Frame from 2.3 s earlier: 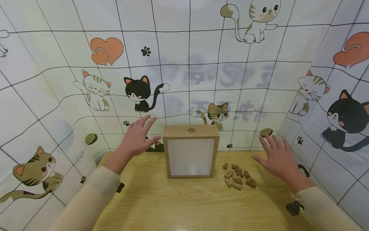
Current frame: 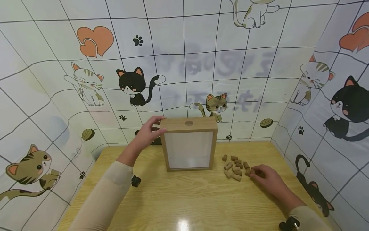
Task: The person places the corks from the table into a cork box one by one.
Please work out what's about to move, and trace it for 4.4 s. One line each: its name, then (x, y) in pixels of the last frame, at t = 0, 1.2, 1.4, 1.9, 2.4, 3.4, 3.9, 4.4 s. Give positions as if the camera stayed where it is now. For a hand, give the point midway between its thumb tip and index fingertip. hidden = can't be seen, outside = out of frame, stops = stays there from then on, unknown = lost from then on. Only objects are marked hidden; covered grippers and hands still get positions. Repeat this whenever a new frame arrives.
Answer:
brown cork: (253, 173) (249, 138) (246, 132) (235, 121) (217, 114) (192, 118) (190, 121) (189, 121)
right hand: (253, 173) (250, 139) (247, 133) (236, 122) (218, 116) (193, 119) (191, 120) (190, 121)

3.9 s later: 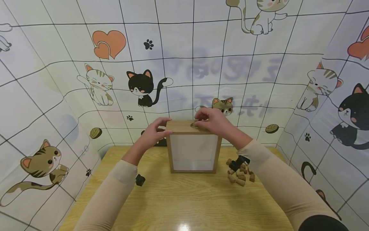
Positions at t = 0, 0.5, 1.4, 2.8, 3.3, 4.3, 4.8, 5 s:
brown cork: (195, 123) (195, 123) (188, 160) stops
brown cork: (252, 177) (252, 177) (252, 177) (252, 177) (252, 176) (252, 176) (254, 171) (253, 167)
right hand: (197, 122) (196, 123) (215, 122) (256, 171) (255, 178) (254, 177) (255, 173) (253, 166)

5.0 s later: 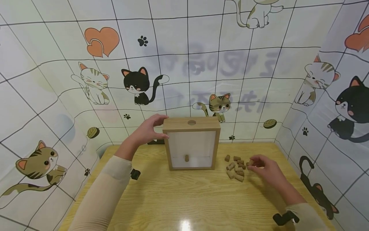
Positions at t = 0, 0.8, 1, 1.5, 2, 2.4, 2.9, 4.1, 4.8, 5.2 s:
brown cork: (251, 163) (246, 143) (243, 140) (234, 125) (218, 115) (204, 115) (194, 116) (191, 119) (184, 161) (184, 161)
right hand: (251, 163) (245, 144) (242, 141) (234, 126) (220, 116) (208, 115) (196, 116) (193, 119) (205, 119) (231, 128)

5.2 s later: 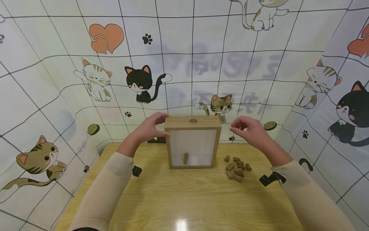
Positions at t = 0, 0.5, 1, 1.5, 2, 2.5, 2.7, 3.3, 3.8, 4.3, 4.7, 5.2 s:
light tan cork: (238, 178) (238, 178) (238, 178) (238, 178) (238, 177) (239, 177) (241, 173) (242, 161) (241, 144) (233, 128) (228, 121) (214, 115)
right hand: (233, 128) (244, 152) (244, 171) (241, 178) (241, 179) (243, 177) (245, 175) (244, 163) (243, 146) (236, 128) (229, 121) (216, 114)

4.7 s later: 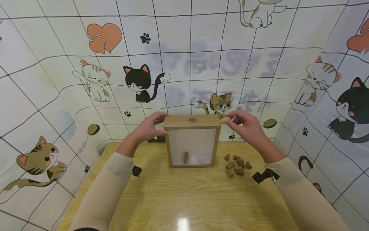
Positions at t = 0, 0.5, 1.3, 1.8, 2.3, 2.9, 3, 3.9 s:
light tan cork: (225, 120) (211, 114) (197, 115) (193, 118) (184, 154) stops
right hand: (228, 120) (215, 113) (199, 114) (195, 117) (197, 117) (209, 116) (213, 117) (243, 135)

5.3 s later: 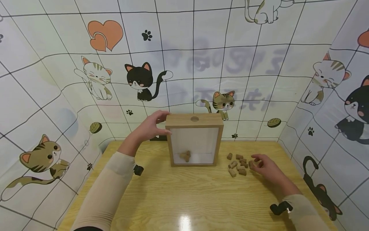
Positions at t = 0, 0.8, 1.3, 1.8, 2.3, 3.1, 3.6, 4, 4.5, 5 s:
brown cork: (251, 165) (252, 164) (254, 165) (256, 161) (255, 153) (248, 136) (243, 124) (234, 118) (220, 114) (208, 113)
right hand: (253, 162) (251, 164) (254, 165) (256, 163) (255, 153) (250, 137) (246, 125) (239, 119) (225, 115) (212, 114)

